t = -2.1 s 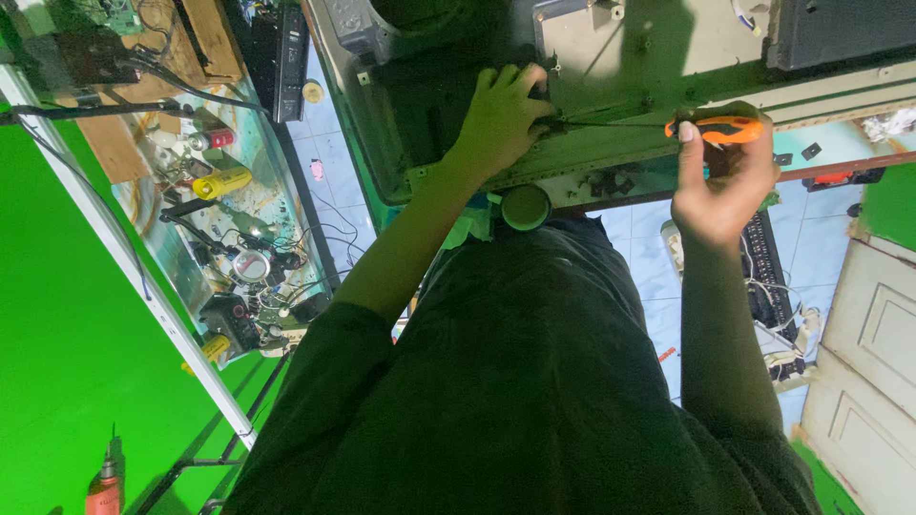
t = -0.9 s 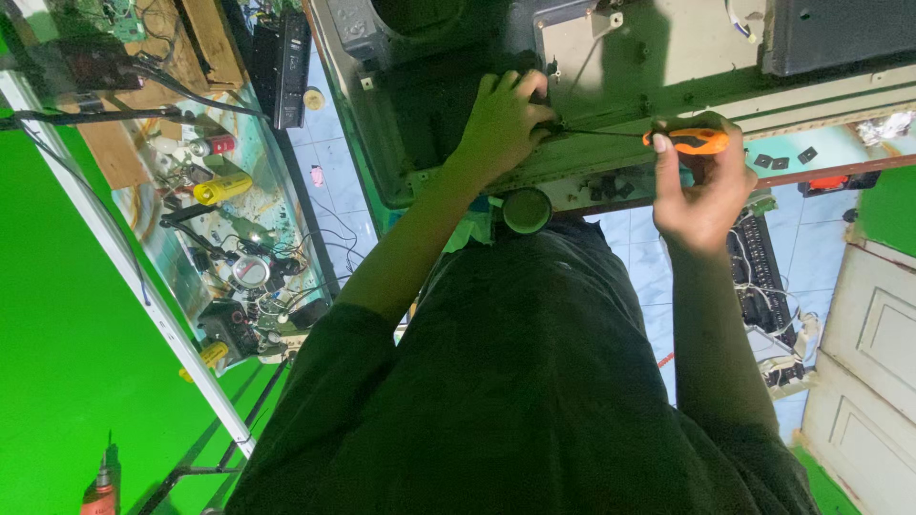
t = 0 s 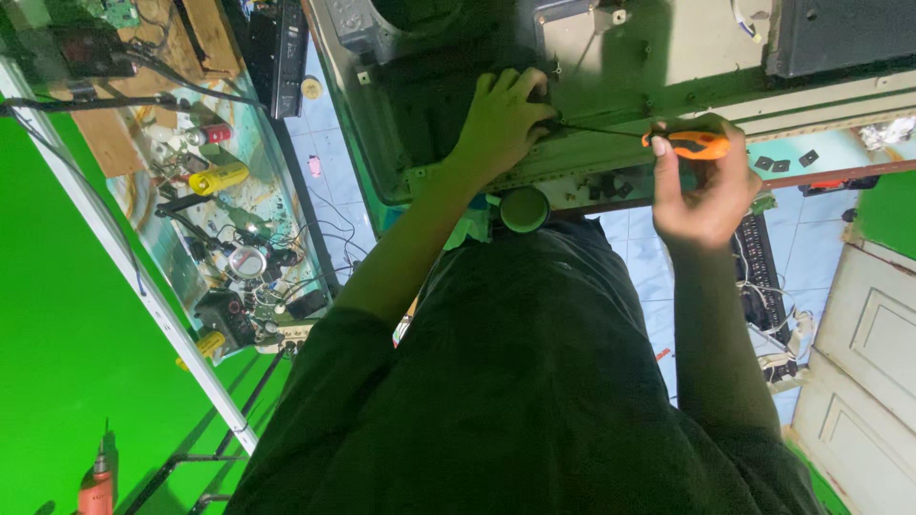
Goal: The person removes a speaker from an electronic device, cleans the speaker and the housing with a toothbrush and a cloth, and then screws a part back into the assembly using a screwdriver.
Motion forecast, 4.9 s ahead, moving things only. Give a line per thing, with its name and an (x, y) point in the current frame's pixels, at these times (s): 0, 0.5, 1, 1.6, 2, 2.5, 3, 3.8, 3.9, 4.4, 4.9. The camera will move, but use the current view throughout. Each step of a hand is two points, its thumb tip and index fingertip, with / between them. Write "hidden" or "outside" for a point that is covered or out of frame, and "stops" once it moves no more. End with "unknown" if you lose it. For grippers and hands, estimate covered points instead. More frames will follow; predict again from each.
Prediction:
orange and black screwdriver: (678, 143) (672, 137) (636, 148) (642, 156) (647, 149) (641, 150) (651, 152) (670, 160) (673, 160) (686, 156) (684, 156)
left hand: (543, 135)/(551, 115) (541, 136)/(548, 117) (539, 134)/(548, 116) (541, 137)/(548, 117) (541, 136)/(549, 118) (542, 136)/(551, 116) (543, 138)/(551, 119) (542, 134)/(551, 116) (543, 134)/(550, 116) (554, 143)/(553, 111) (562, 129)/(558, 106)
right hand: (659, 140)/(686, 121) (658, 136)/(682, 121) (625, 151)/(657, 124) (630, 160)/(663, 133) (633, 150)/(659, 128) (629, 154)/(655, 128) (636, 152)/(663, 130) (655, 157)/(686, 137) (658, 157)/(689, 139) (668, 156)/(699, 128) (666, 154)/(698, 135)

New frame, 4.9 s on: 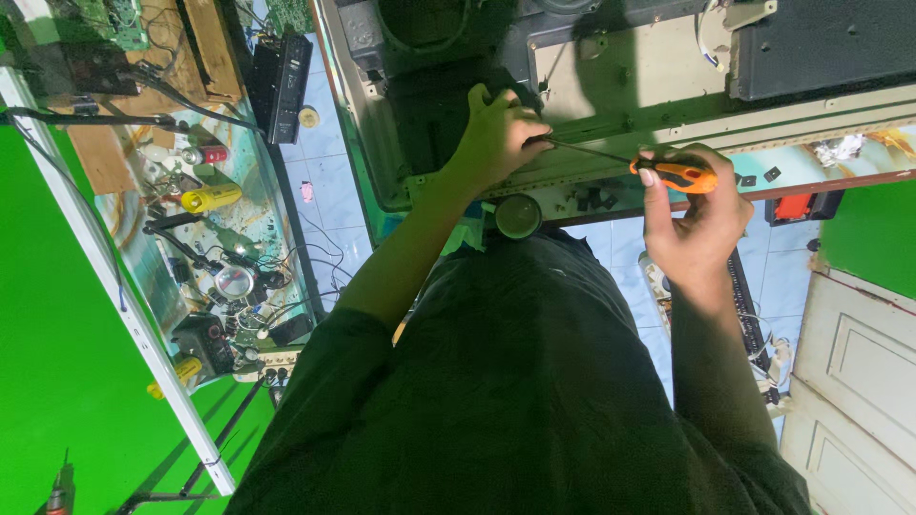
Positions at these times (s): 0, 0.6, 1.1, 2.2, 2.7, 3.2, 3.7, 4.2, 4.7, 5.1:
orange and black screwdriver: (666, 172) (725, 173) (738, 175) (612, 167) (606, 175) (609, 134) (599, 109) (598, 111) (575, 103) (556, 70)
left hand: (551, 150)/(547, 129) (555, 114)/(565, 105) (560, 102)/(569, 89) (461, 138)/(455, 111) (440, 109)/(444, 92) (490, 126)/(476, 73) (493, 133)/(481, 75) (490, 132)/(480, 75) (493, 131)/(482, 80) (531, 100)/(535, 79)
right hand: (650, 170)/(678, 153) (712, 167)/(739, 158) (718, 170)/(750, 157) (594, 167)/(618, 153) (592, 175)/(625, 166) (597, 139)/(626, 121) (590, 116)/(613, 88) (589, 120)/(615, 101) (568, 112)/(585, 84) (548, 87)/(559, 51)

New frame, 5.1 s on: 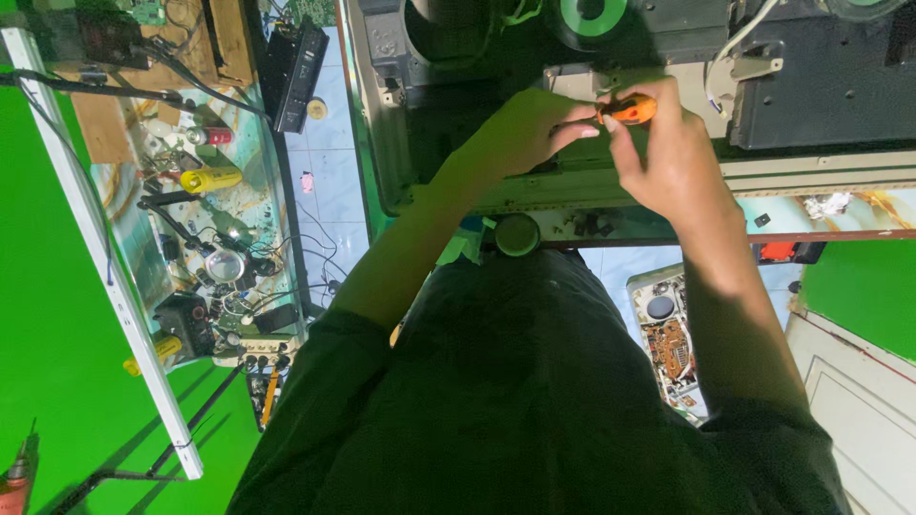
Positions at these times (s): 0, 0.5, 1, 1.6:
orange and black screwdriver: (621, 110) (618, 103) (605, 98) (606, 92)
left hand: (589, 133)/(593, 113) (592, 120)/(590, 112) (581, 113)/(585, 106) (581, 113)/(584, 107)
right hand: (615, 127)/(635, 96) (613, 111)/(630, 94) (609, 111)/(612, 103) (601, 97)/(611, 89)

